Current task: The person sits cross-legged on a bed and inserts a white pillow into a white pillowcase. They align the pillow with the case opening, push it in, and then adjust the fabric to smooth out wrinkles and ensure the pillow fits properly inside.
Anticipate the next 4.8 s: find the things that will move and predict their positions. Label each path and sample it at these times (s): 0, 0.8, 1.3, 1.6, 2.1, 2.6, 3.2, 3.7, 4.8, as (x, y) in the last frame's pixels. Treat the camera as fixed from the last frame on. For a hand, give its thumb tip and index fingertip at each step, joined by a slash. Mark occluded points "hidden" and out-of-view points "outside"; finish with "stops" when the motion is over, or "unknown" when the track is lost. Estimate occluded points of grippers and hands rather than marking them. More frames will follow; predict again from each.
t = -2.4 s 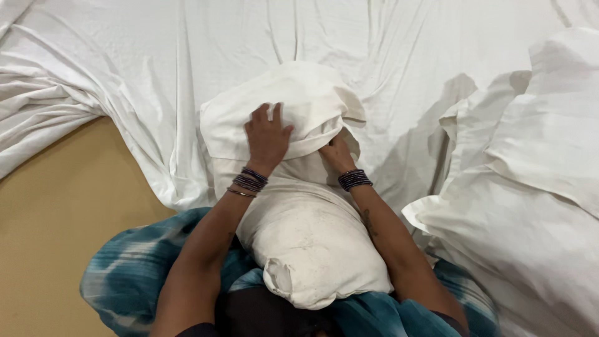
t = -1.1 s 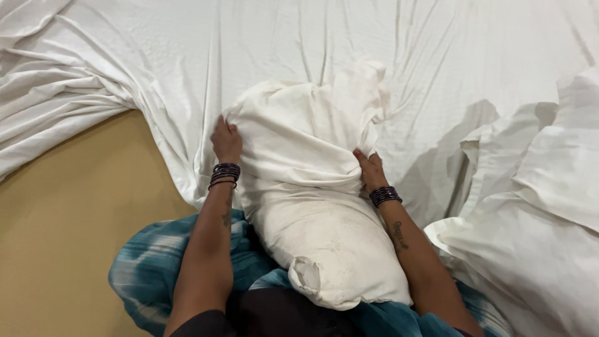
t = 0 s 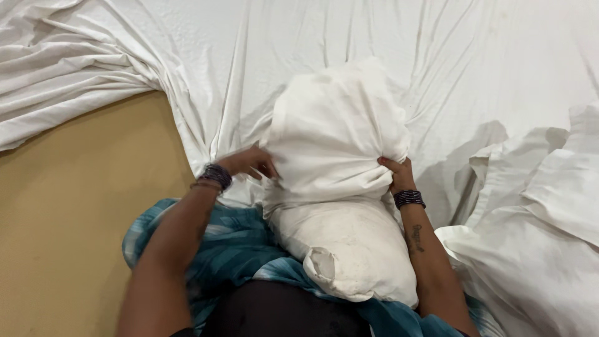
off-white pillow: (337, 206) (352, 208) (343, 198) (343, 195) (339, 197) (346, 197) (342, 196) (340, 191) (314, 198)
white pillowcase: (339, 131) (384, 128) (362, 124) (352, 116) (350, 113) (364, 111) (346, 113) (358, 114) (326, 86)
left hand: (264, 175)/(271, 169) (340, 136)/(347, 125) (291, 137)/(290, 139) (285, 132)/(283, 145) (288, 136)/(290, 132) (303, 163)/(302, 161) (286, 127)/(285, 123) (304, 142)/(305, 139) (329, 115)/(329, 94)
right hand: (380, 160)/(382, 148) (407, 172)/(411, 159) (403, 154)/(399, 154) (415, 141)/(428, 145) (283, 177)/(311, 140) (353, 145)/(361, 128) (297, 178)/(294, 152) (308, 155)/(314, 146) (324, 169)/(336, 139)

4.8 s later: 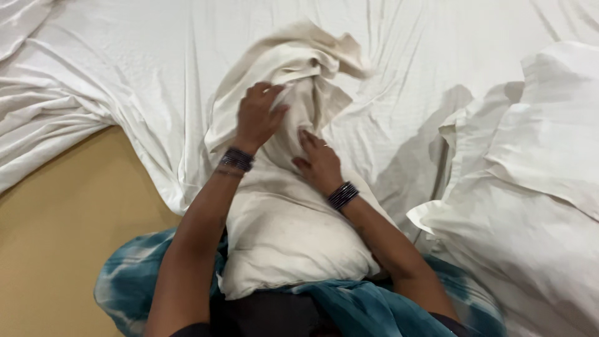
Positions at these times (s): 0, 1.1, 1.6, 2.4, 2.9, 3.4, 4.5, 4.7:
white pillowcase: (276, 80) (268, 75) (282, 107) (270, 100) (270, 111) (285, 125) (357, 97) (351, 134)
left hand: (286, 107)/(281, 86) (272, 103)/(272, 100) (307, 172)/(307, 167) (297, 160)/(298, 155) (206, 74)/(191, 64) (215, 73)/(211, 89) (277, 168)/(272, 171) (285, 201)/(285, 199)
right hand: (295, 161)/(300, 130) (277, 132)/(281, 108) unknown

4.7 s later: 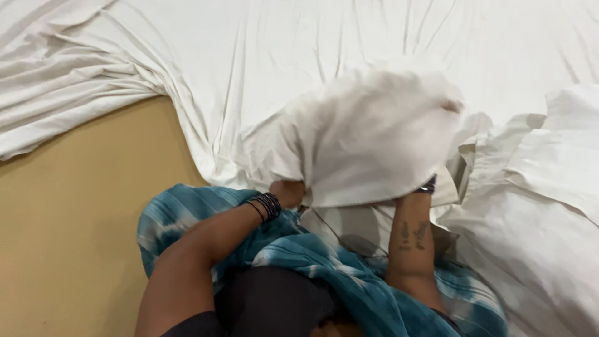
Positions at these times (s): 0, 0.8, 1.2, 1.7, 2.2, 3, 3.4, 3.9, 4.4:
off-white pillow: hidden (373, 183) (378, 181) (380, 181) (363, 201) (370, 209) (359, 209) (348, 167) (335, 130)
white pillowcase: (370, 140) (319, 112) (316, 115) (303, 125) (354, 117) (359, 125) (370, 110) (322, 84) (288, 56)
left hand: (298, 196)/(298, 194) (333, 154)/(327, 129) (324, 154)/(326, 140) (351, 187)/(348, 183) (313, 140)/(302, 123) (330, 211)/(325, 204) (252, 139)/(260, 146) (255, 112)/(248, 108) (260, 99)/(259, 101)

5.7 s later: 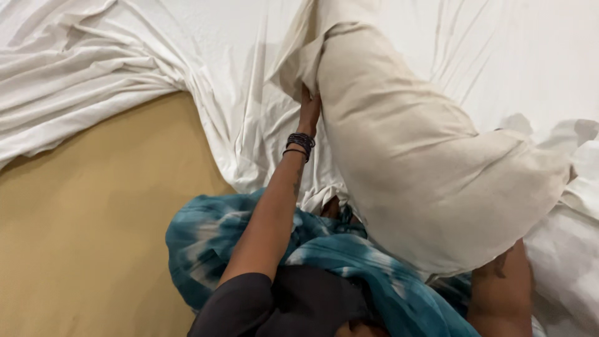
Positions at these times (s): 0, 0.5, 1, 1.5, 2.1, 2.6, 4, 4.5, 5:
off-white pillow: (412, 154) (421, 139) (380, 162) (345, 153) (328, 151) (333, 166) (329, 165) (333, 176) (328, 175)
white pillowcase: (314, 33) (349, 23) (333, 33) (322, 38) (320, 50) (309, 71) (297, 74) (297, 99) (303, 95)
left hand: (320, 88)/(302, 79) (329, 81)/(318, 78) (319, 99)/(311, 99) (298, 107)/(295, 104) (290, 92)/(288, 87) (286, 134)/(287, 133) (294, 114)/(291, 108) (313, 142)/(314, 143) (310, 142)/(308, 139)
right hand: (492, 156)/(475, 131) (489, 161)/(460, 138) (455, 157)/(430, 132) (321, 155)/(327, 121) (291, 129)/(301, 93) (294, 139)/(300, 109) (284, 170)/(291, 140) (290, 165)/(293, 148) (350, 131)/(377, 117)

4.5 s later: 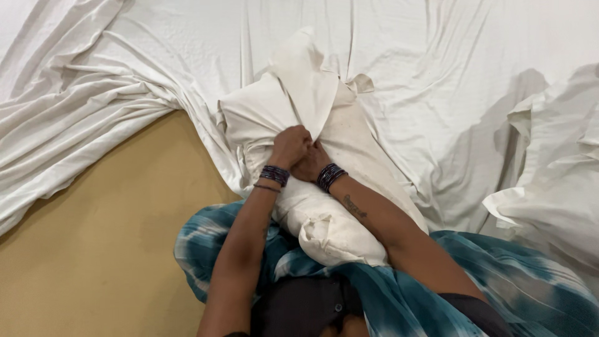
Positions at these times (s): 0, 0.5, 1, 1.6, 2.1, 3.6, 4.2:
off-white pillow: (332, 168) (327, 168) (318, 179) (318, 187) (321, 185) (329, 185) (327, 185)
white pillowcase: (281, 98) (285, 93) (270, 108) (278, 109) (271, 110) (283, 113) (282, 112)
left hand: (306, 138)/(307, 139) (301, 139)/(299, 137) (301, 110)/(291, 92) (325, 147)/(329, 143) (317, 121)/(315, 122) (330, 135)/(329, 128) (342, 154)/(350, 148)
right hand: (286, 165)/(287, 148) (342, 119)/(367, 100) (304, 158)/(303, 131) (312, 159)/(310, 153) (309, 158)/(306, 151) (338, 126)/(339, 121) (343, 124)/(346, 124)

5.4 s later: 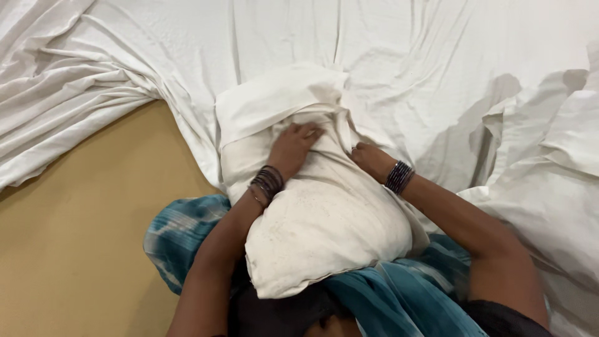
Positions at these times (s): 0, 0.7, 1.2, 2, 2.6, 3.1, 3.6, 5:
off-white pillow: (314, 192) (312, 174) (318, 176) (347, 154) (417, 123) (407, 118) (413, 122) (418, 127)
white pillowcase: (279, 98) (279, 94) (301, 110) (288, 74) (321, 30) (308, 35) (322, 38) (334, 37)
left hand: (306, 143)/(322, 129) (264, 122)/(263, 120) (319, 165)/(319, 158) (287, 125)/(298, 126) (326, 115)/(316, 97) (291, 99)/(284, 92) (305, 113)/(308, 116) (366, 117)/(329, 82)
right hand: (355, 160)/(351, 157) (295, 151)/(295, 124) (305, 154)/(313, 136) (393, 200)/(393, 192) (377, 138)/(368, 94) (381, 136)/(373, 100) (384, 133)/(378, 97) (384, 131)/(374, 100)

